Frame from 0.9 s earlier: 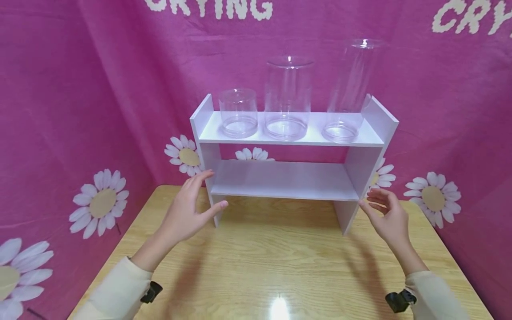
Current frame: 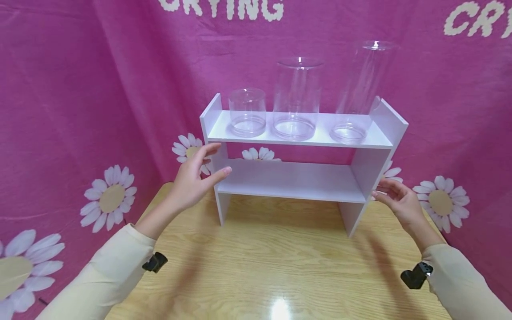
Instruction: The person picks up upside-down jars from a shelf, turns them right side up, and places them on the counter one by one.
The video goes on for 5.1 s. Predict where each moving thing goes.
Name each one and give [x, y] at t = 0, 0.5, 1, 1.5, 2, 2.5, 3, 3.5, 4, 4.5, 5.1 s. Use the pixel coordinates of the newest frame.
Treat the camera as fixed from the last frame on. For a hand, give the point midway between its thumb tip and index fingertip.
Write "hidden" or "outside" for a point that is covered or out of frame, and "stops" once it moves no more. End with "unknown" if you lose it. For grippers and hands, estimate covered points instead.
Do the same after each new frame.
short clear plastic jar: [247, 112] [247, 112] [247, 112] [247, 112] [247, 112] [247, 112] [248, 112] [250, 112] [248, 108] [249, 121] [247, 160]
left hand: [230, 157] [236, 137] [239, 118] [241, 103] [241, 101] [246, 96] [250, 99] [253, 99] [251, 94] [250, 105] [249, 145]

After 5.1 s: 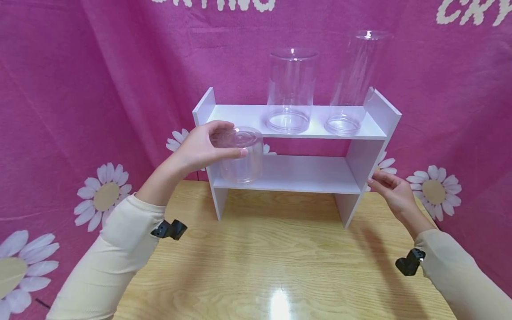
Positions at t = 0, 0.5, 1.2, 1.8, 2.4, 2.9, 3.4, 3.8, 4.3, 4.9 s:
short clear plastic jar: [241, 155] [242, 183] [241, 200] [239, 204] [250, 207] [264, 207] [269, 209] [272, 212] [274, 215] [273, 225]
left hand: [242, 140] [245, 168] [245, 186] [243, 190] [251, 194] [263, 193] [267, 195] [266, 197] [262, 202] [279, 221]
right hand: [369, 177] [368, 177] [368, 178] [371, 182] [326, 202] [298, 211] [284, 214] [281, 216] [285, 217] [284, 223]

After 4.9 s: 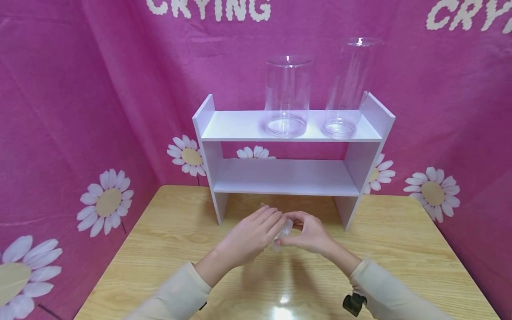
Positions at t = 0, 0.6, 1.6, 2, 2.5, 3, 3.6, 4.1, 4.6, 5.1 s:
short clear plastic jar: [272, 228] [270, 231] [254, 239] [249, 239] [242, 239] [239, 242] [235, 243] stops
left hand: [278, 224] [277, 225] [259, 236] [252, 236] [246, 234] [243, 238] [239, 239] [237, 237] [236, 238] [234, 230]
right hand: [283, 225] [281, 229] [308, 226] [336, 210] [365, 191] [369, 180] [367, 175] stops

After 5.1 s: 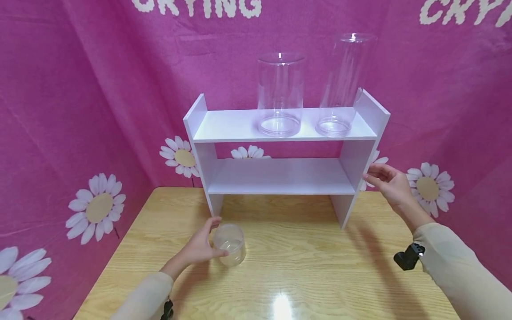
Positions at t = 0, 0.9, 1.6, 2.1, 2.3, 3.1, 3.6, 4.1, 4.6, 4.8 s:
left hand: [230, 232] [243, 186] [246, 152] [242, 116] [245, 107] [268, 76] [278, 69] [285, 72] [280, 66] [275, 66]

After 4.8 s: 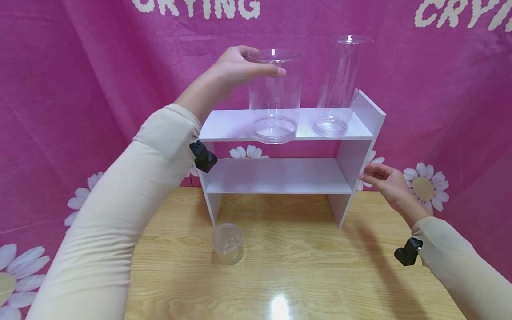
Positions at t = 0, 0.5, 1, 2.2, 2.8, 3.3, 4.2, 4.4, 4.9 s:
wide medium-height clear plastic jar: [274, 96] [262, 107] [251, 138] [259, 220] [262, 219] [265, 216] [277, 220] stops
left hand: [274, 67] [260, 78] [248, 110] [259, 198] [262, 197] [263, 194] [273, 197] [273, 196] [267, 194]
right hand: [359, 171] [359, 170] [360, 171] [358, 174] [351, 192] [323, 208] [290, 225] [286, 226] [287, 228]

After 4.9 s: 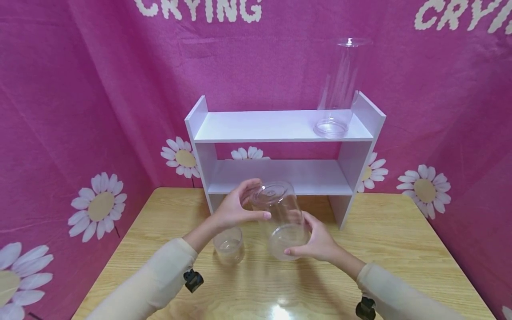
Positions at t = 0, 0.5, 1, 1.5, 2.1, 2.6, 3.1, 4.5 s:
wide medium-height clear plastic jar: [281, 220] [276, 220] [272, 222] [270, 213] [280, 217] [280, 224] [279, 233] [268, 238]
left hand: [268, 195] [281, 217] [284, 217] [267, 209] [274, 216] [278, 215] [281, 220] [269, 227]
right hand: [288, 229] [287, 227] [287, 227] [298, 212] [297, 208] [294, 213] [293, 218] [360, 181]

